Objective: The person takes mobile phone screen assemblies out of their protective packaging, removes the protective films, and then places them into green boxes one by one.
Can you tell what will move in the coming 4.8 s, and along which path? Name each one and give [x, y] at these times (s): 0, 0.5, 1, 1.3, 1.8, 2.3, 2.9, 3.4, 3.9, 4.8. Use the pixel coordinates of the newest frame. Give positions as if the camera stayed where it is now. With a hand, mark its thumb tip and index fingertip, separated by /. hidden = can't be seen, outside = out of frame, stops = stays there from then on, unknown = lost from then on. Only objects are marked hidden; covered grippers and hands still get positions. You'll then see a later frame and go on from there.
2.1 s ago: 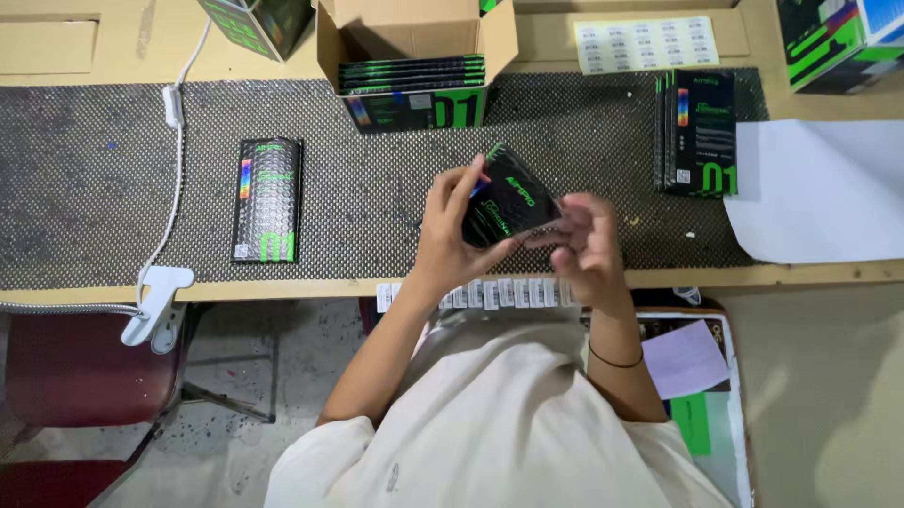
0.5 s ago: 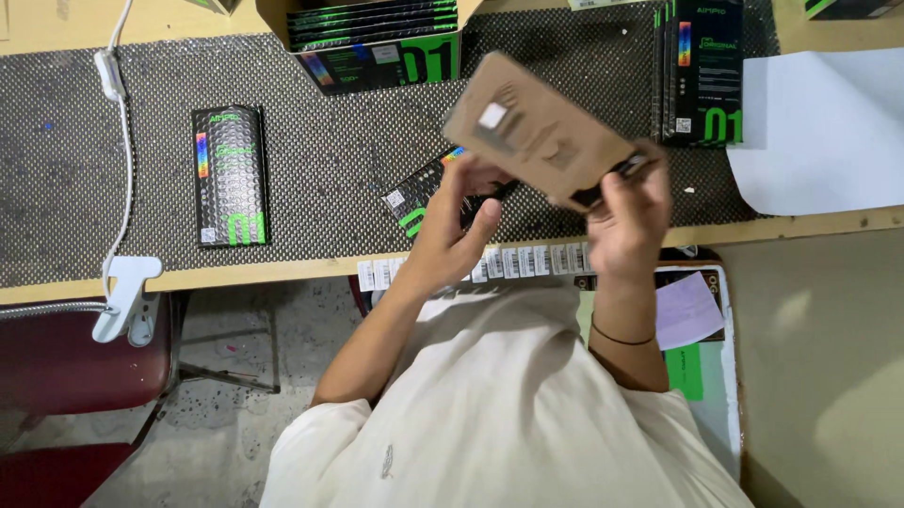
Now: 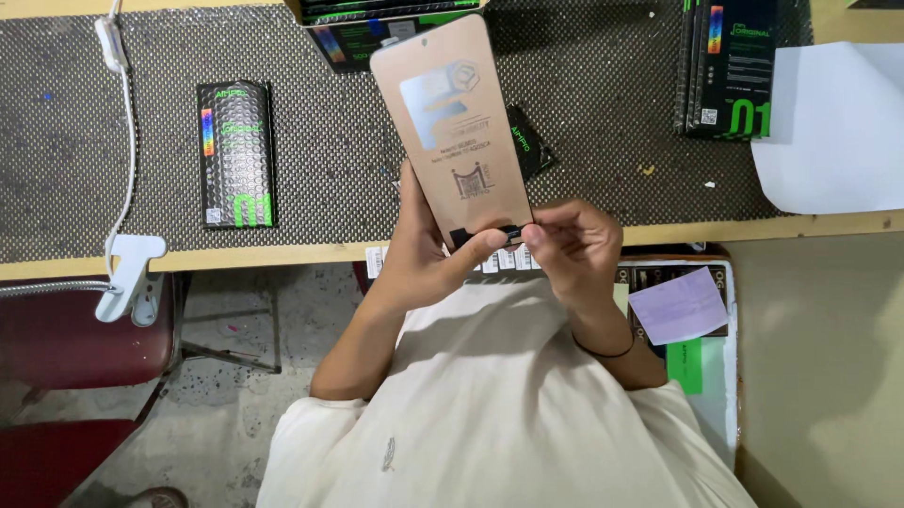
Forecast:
phone screen with tan back: [452, 134] [450, 156] [453, 162] [455, 162] [466, 160] [511, 193] [523, 247] [520, 258] [538, 220] [549, 189]
left hand: [474, 219]/[453, 158] [506, 252]/[456, 182] [508, 265]/[456, 194] [506, 264]/[451, 185] [505, 257]/[465, 182] [520, 250]/[501, 161] [532, 298]/[527, 268] [527, 291]/[524, 280] [505, 246]/[532, 231] [517, 266]/[510, 218]
right hand: [528, 234]/[534, 222] [542, 256]/[560, 260] [542, 277]/[564, 275] [540, 283]/[563, 279] [543, 279]/[562, 278] [552, 291]/[533, 286] [556, 289]/[555, 277] [555, 285]/[552, 275] [541, 252]/[546, 225] [608, 151]/[609, 152]

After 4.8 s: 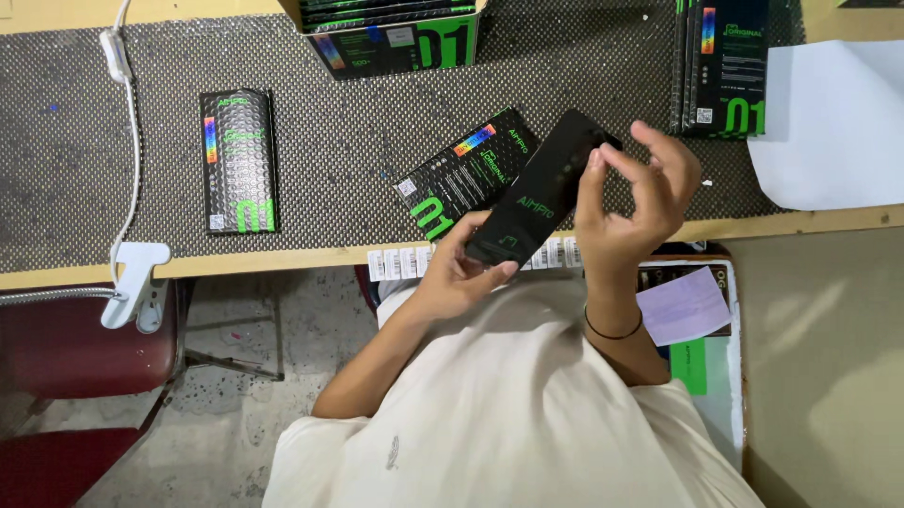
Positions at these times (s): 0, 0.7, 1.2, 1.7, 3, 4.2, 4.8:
phone screen with tan back: [542, 190] [430, 108] [446, 117] [438, 119] [436, 127] [428, 125] [429, 120]
left hand: [513, 268]/[506, 220] [476, 204]/[410, 152] [475, 215]/[410, 165] [474, 216]/[411, 167] [469, 229]/[412, 178] [465, 230]/[407, 183] [466, 220]/[401, 167]
right hand: [599, 152]/[600, 153] [610, 257]/[619, 246] [670, 204]/[669, 201] [656, 210]/[656, 207] [644, 219]/[646, 213] [641, 219]/[640, 214] [641, 222]/[639, 216]

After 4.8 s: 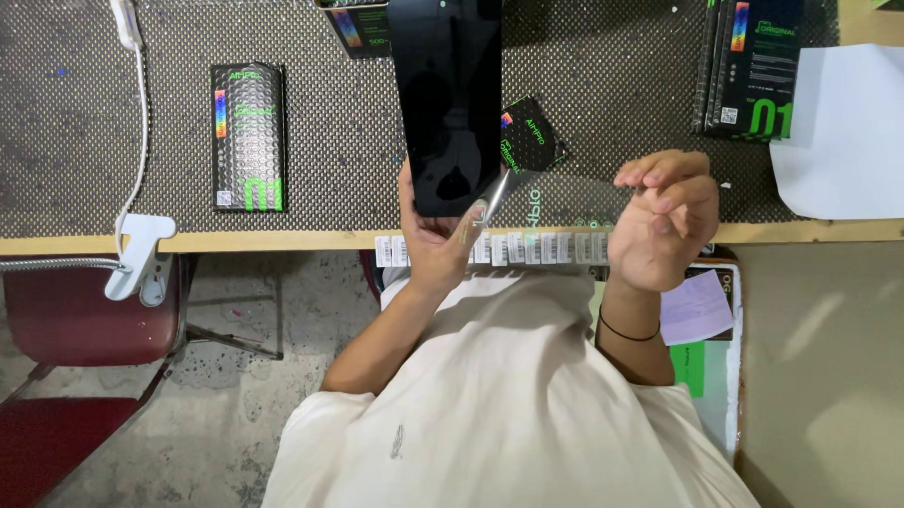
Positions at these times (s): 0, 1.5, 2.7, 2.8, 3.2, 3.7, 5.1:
phone screen with tan back: [448, 102] [498, 118] [540, 135] [537, 134] [554, 141] [599, 179] [555, 167]
left hand: [479, 208]/[416, 149] [446, 194]/[455, 162] [483, 205]/[502, 178] [481, 206]/[498, 176] [491, 208]/[503, 172] [524, 237]/[548, 205] [529, 223]/[531, 167]
right hand: [663, 219]/[660, 212] [360, 310]/[363, 308] [638, 133]/[638, 127] [565, 189]/[557, 179] [531, 201]/[528, 198] [678, 139]/[657, 125] [609, 207]/[604, 157]

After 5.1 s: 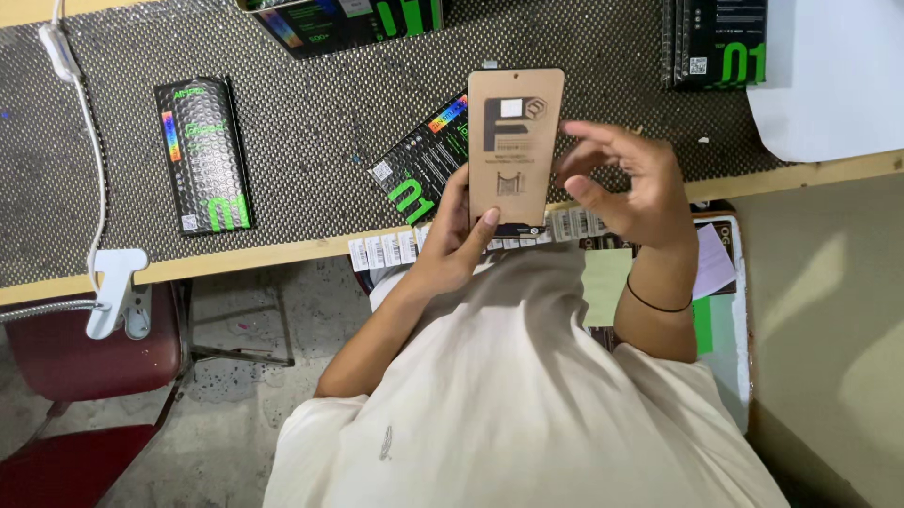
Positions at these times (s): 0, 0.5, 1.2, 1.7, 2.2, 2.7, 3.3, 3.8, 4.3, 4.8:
black and green bubble pouch: [425, 164] [425, 164] [425, 164] [425, 164] [425, 164] [425, 164] [425, 164] [425, 164] [425, 164] [444, 150]
phone screen with tan back: [511, 148] [489, 140] [492, 153] [564, 145] [564, 153] [464, 140] [431, 151] [450, 149] [419, 130] [560, 74]
small white barcode sticker: hidden hidden hidden [602, 218] [633, 217] [518, 200] [445, 176] [470, 179] [436, 143] [578, 97]
left hand: [493, 211]/[487, 152] [478, 198]/[463, 145] [505, 204]/[485, 153] [558, 186]/[549, 144] [571, 196]/[553, 150] [453, 144]/[449, 127] [402, 160]/[421, 155] [429, 162]/[441, 151] [430, 158]/[382, 114] [501, 177]/[438, 102]
right hand: [570, 184]/[560, 132] [533, 178]/[533, 127] [537, 194]/[535, 144] [611, 224]/[604, 200] [623, 216]/[636, 217] [522, 252]/[526, 211] [442, 176]/[478, 142] [450, 180]/[479, 147] [500, 181]/[503, 116] [653, 126]/[674, 97]

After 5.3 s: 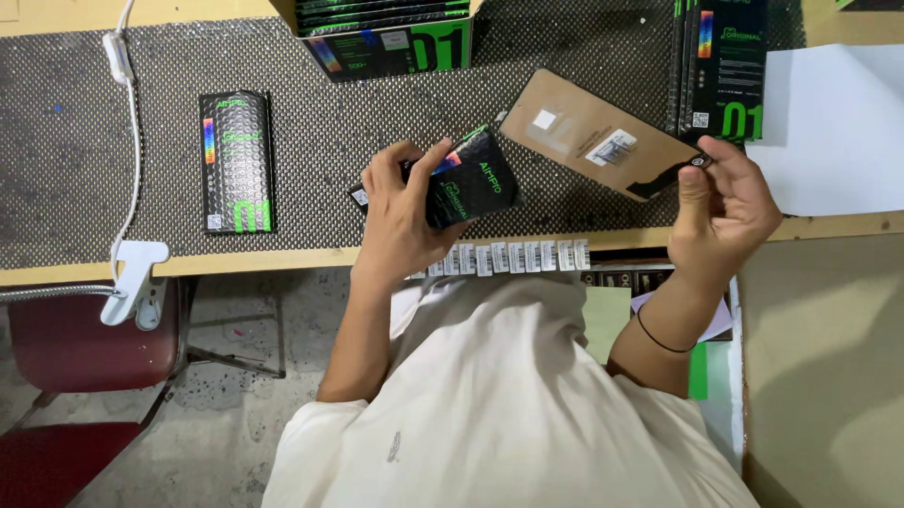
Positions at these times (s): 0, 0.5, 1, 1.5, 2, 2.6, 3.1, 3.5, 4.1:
black and green bubble pouch: [449, 183] [433, 192] [481, 211] [477, 195] [483, 199] outside outside outside outside
phone screen with tan back: [600, 137] [590, 192] [565, 204] hidden hidden hidden hidden hidden hidden
small white barcode sticker: [612, 148] [594, 193] hidden hidden hidden hidden hidden hidden hidden
black and green bubble pouch: [729, 69] [729, 69] [729, 69] [729, 69] [729, 69] [729, 69] [727, 61] [725, 19] [523, 177]
left hand: [467, 213]/[444, 144] [445, 219]/[443, 156] [500, 239]/[510, 177] [509, 222]/[475, 158] [454, 192]/[474, 169] outside outside outside [552, 232]/[502, 99]
right hand: [688, 161]/[707, 142] [668, 183]/[679, 165] [574, 205]/[569, 186] [524, 226]/[527, 160] [536, 209]/[544, 172] [757, 103]/[800, 76] [747, 114]/[771, 106] [738, 87]/[772, 81] [502, 217]/[531, 210]

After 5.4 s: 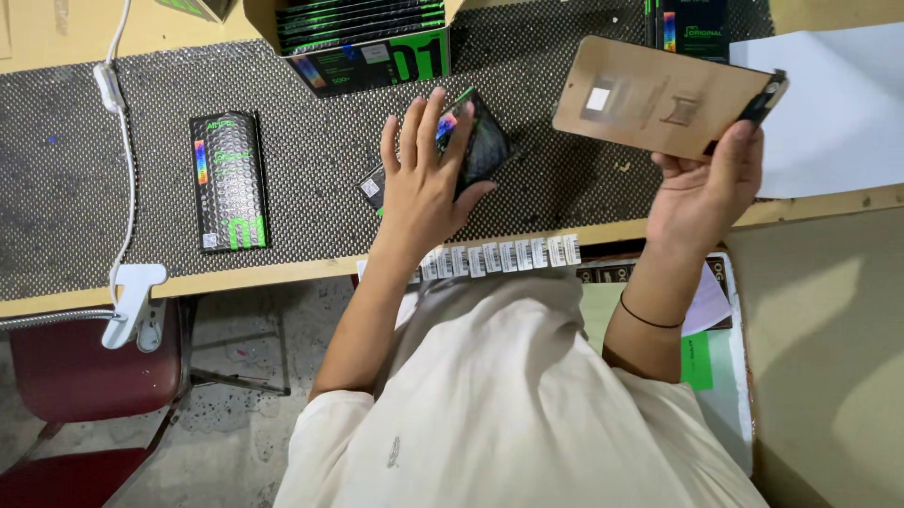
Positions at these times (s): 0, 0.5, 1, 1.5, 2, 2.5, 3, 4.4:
black and green bubble pouch: [452, 152] [378, 180] stops
phone screen with tan back: [667, 99] [447, 159] [436, 124] [422, 149] [431, 156] [430, 160] [424, 153] [494, 253]
left hand: [498, 180]/[469, 110] [422, 177]/[417, 125] [465, 213]/[437, 168] [479, 242]/[439, 199] [489, 250]/[435, 194] [485, 249]/[436, 196] [477, 245]/[430, 192] [488, 265]/[485, 257]
right hand: [740, 132]/[736, 107] [511, 228]/[497, 216] [496, 232]/[494, 203] [513, 242]/[530, 243] [517, 257]/[537, 259] [513, 259]/[530, 261] [518, 247]/[522, 216] [522, 264]/[522, 256]

